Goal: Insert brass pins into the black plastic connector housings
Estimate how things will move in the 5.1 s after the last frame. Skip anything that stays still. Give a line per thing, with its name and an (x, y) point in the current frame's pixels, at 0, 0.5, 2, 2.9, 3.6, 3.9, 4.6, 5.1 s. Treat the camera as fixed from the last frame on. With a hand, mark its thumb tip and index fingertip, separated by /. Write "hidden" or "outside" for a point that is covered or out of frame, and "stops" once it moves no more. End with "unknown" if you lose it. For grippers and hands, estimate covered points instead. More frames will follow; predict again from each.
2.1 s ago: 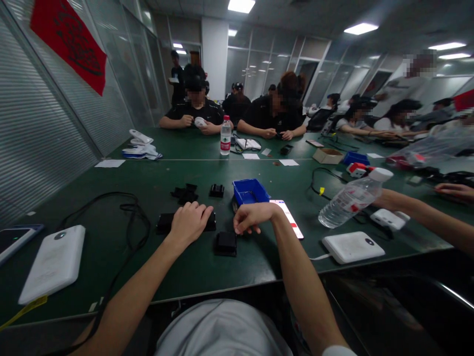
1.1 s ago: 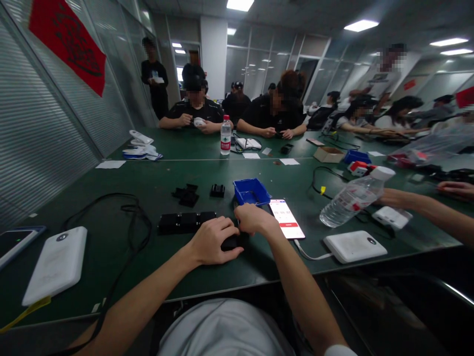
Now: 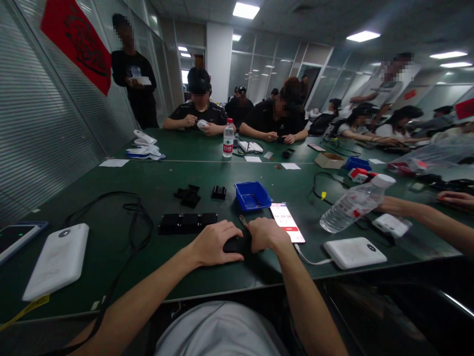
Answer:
small screwdriver with amber handle: (244, 223) (251, 240) (243, 215) stops
right hand: (257, 251)/(252, 238) (247, 230)/(245, 224) (244, 213)/(235, 215) (243, 216)/(235, 217) (248, 194)/(238, 219) (245, 207)/(237, 217) (245, 202)/(229, 207) (244, 212)/(242, 207)

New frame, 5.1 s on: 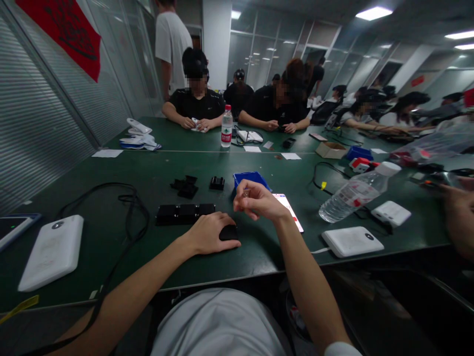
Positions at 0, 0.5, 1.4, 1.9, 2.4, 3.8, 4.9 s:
left hand: (240, 243)/(235, 227) (239, 243)/(235, 226) (239, 243)/(235, 226) (239, 243)/(235, 227) (239, 243)/(235, 227) (240, 244)/(236, 226) (238, 243)/(240, 217)
right hand: (242, 202)/(239, 196) (246, 199)/(241, 199) (241, 205)/(242, 196) (237, 208)/(245, 195) (236, 208)/(250, 193) (237, 203)/(243, 193) (247, 187)/(247, 188)

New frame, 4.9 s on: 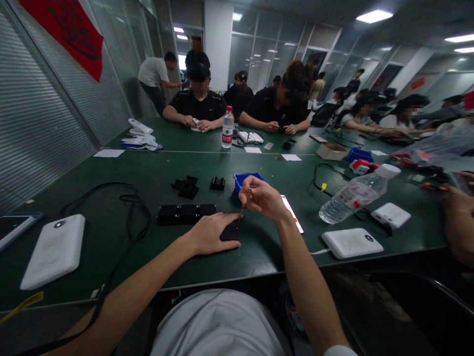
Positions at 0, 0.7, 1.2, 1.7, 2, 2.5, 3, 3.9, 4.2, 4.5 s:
left hand: (239, 244)/(241, 218) (234, 218)/(242, 209) (238, 219)/(243, 220) (241, 220)/(242, 221) (242, 220)/(241, 221) (237, 221)/(243, 221) (237, 222)/(242, 222) (236, 221)/(242, 222) (238, 223)/(242, 224) (240, 223)/(239, 225)
right hand: (248, 188)/(247, 190) (247, 191)/(238, 183) (250, 194)/(240, 192) (239, 225)/(230, 207) (238, 224)/(229, 206) (240, 223)/(231, 205) (243, 224)/(231, 207) (240, 225)/(232, 209) stops

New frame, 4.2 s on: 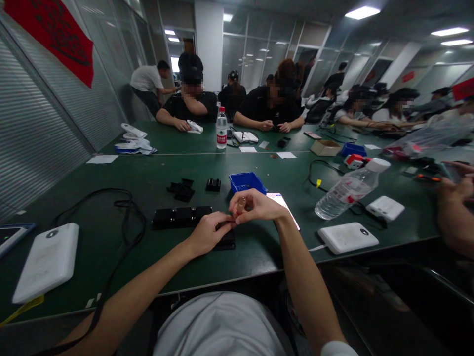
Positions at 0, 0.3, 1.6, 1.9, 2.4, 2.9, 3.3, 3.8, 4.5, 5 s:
left hand: (234, 223)/(238, 224) (236, 223)/(236, 225) (232, 245)/(228, 228) stops
right hand: (236, 225)/(232, 212) (236, 227)/(229, 211) (234, 222)/(235, 213) (236, 223)/(227, 206) (233, 220)/(237, 215) (236, 219)/(231, 209) (232, 217)/(228, 215) (233, 219)/(238, 211) (234, 217)/(230, 211) (234, 221)/(223, 199)

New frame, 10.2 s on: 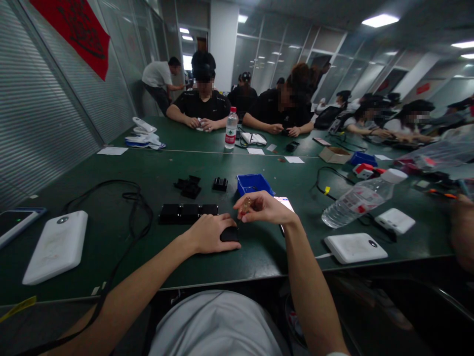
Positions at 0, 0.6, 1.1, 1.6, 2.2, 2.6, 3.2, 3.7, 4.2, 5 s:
right hand: (241, 222)/(236, 212) (238, 221)/(235, 215) (242, 224)/(238, 216) (239, 222)/(233, 216) (241, 223)/(227, 197) (239, 220)/(232, 212) (242, 219)/(233, 212) (240, 221)/(239, 218) (242, 222)/(243, 214) (242, 220)/(243, 212)

